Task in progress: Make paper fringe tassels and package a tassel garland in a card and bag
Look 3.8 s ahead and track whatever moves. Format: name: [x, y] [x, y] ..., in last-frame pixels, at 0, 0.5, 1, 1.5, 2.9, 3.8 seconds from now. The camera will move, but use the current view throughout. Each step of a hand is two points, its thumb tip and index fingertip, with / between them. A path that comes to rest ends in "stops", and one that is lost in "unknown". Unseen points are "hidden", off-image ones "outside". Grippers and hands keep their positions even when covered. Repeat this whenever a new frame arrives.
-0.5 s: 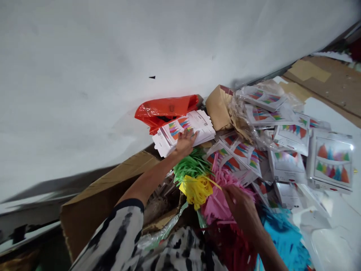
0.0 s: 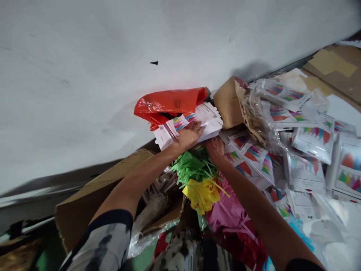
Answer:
glossy golden-brown sheet: hidden [201, 143] [217, 145] [247, 139] outside hidden
left hand: [194, 139]/[203, 128] [193, 136]/[203, 125] [197, 139]/[204, 132] [210, 149]/[212, 161] unknown
right hand: [210, 145]/[207, 142] [209, 142]/[207, 143] [232, 149]/[229, 151] [298, 156]/[294, 154] outside unknown

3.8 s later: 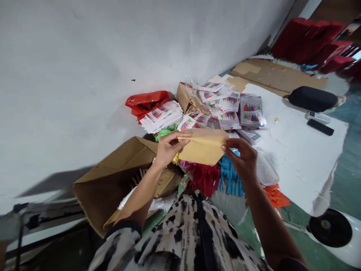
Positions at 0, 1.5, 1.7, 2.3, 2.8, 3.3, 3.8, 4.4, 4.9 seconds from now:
glossy golden-brown sheet: [202, 146] [198, 175] [184, 171] [193, 178] [167, 159] [169, 158] [167, 155] [181, 119] [182, 119]
long printed garland package: [190, 123] [190, 123] [190, 123] [190, 123] [190, 123] [197, 112] [211, 94] stops
left hand: [190, 141]/[190, 136] [193, 152]/[191, 150] [181, 149]/[180, 148] [185, 146]/[181, 157] [165, 124]/[163, 134] [167, 124]/[164, 134] [157, 123]/[156, 133] [174, 104]/[172, 104] [198, 152]/[201, 150]
right hand: [223, 147]/[225, 140] [219, 163]/[218, 165] [231, 161]/[229, 163] [196, 158]/[194, 160] [203, 132]/[205, 127] [210, 117]/[211, 116] [231, 98]/[237, 96] [218, 143]/[219, 142] [257, 193]/[258, 197]

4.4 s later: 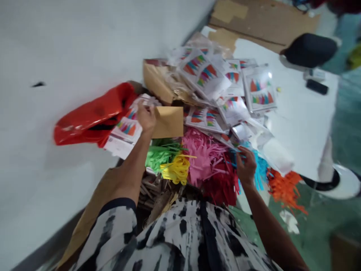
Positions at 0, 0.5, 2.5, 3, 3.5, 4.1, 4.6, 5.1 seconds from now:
left hand: [151, 106]/[147, 106] [215, 172]/[217, 168] unknown
right hand: [237, 154]/[236, 149] [283, 191]/[281, 190] unknown

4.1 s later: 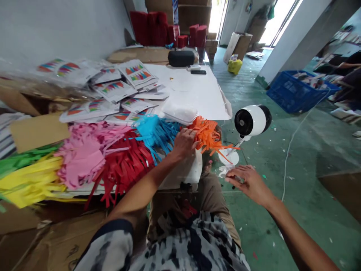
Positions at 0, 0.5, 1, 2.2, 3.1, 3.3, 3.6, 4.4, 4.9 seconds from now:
orange fringed paper sheet: hidden hidden [202, 137] [206, 133] [202, 129] [202, 128] [200, 124] [204, 121] [198, 133]
left hand: [199, 143]/[199, 137] [215, 167]/[220, 157] [198, 143]/[200, 145] [200, 138]/[202, 140] [195, 134]/[197, 131] [196, 133]/[197, 128] [190, 130]/[192, 124] [200, 111]/[196, 113] [198, 107]/[194, 114]
right hand: [227, 179]/[228, 179] [204, 135]/[202, 136] [203, 136]/[204, 134] [209, 138]/[206, 139] [204, 131]/[206, 132] [206, 126]/[207, 128] [204, 120]/[205, 122] [207, 105]/[210, 109] [224, 106]/[203, 104]

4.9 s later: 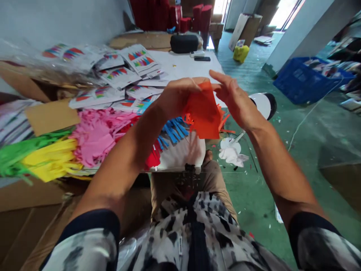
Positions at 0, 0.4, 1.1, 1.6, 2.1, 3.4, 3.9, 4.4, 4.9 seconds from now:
orange fringed paper sheet: [203, 111] [193, 160] [196, 155] [193, 156] [191, 161] [190, 164] [194, 162] [185, 162] [195, 165]
left hand: [204, 85]/[200, 91] [177, 161]/[184, 152] [195, 169]/[197, 156] [187, 171]/[192, 167] [179, 162]/[180, 160] [181, 163]/[182, 155] [193, 174]/[197, 166] [165, 170]/[168, 169] [189, 173]/[193, 169]
right hand: [228, 82]/[208, 85] [201, 146]/[206, 140] [202, 152]/[202, 138] [201, 169]/[195, 167] [202, 160]/[201, 161] [200, 160]/[205, 163] [204, 159]/[206, 155] [203, 172]/[199, 167] [204, 172]/[201, 171]

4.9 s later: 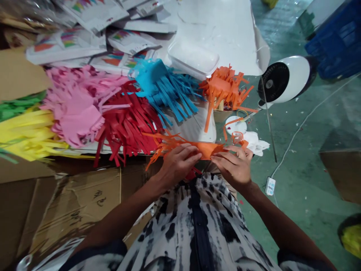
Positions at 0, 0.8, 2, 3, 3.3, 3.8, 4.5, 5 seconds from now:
orange fringed paper sheet: [205, 150] [202, 145] [205, 144] [205, 142] [199, 142] [206, 142] [204, 142] [201, 142]
left hand: [198, 159]/[203, 155] [192, 144]/[189, 144] [199, 149]/[201, 147] [199, 142]/[202, 141] [176, 142]/[184, 142] [199, 145]/[198, 145] [197, 140]/[191, 140] [189, 142]/[195, 142]
right hand: [215, 159]/[212, 157] [215, 142]/[219, 146] [214, 150]/[211, 146] [214, 145]/[207, 143] [224, 150]/[215, 147] [217, 149]/[212, 144] [216, 144]/[216, 145] [219, 150]/[210, 146]

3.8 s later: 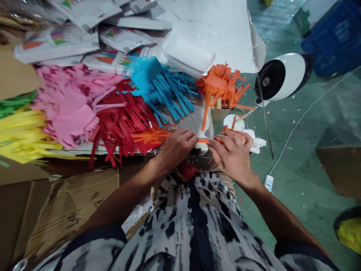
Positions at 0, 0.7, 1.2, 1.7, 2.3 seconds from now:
left hand: [196, 143]/[195, 144] [194, 139]/[187, 138] [186, 141]/[191, 141] [196, 143]/[195, 144] [214, 142]/[208, 152]
right hand: [214, 147]/[209, 143] [212, 142]/[213, 143] [215, 148]/[207, 145] [209, 146]/[207, 145] [216, 138]/[212, 139]

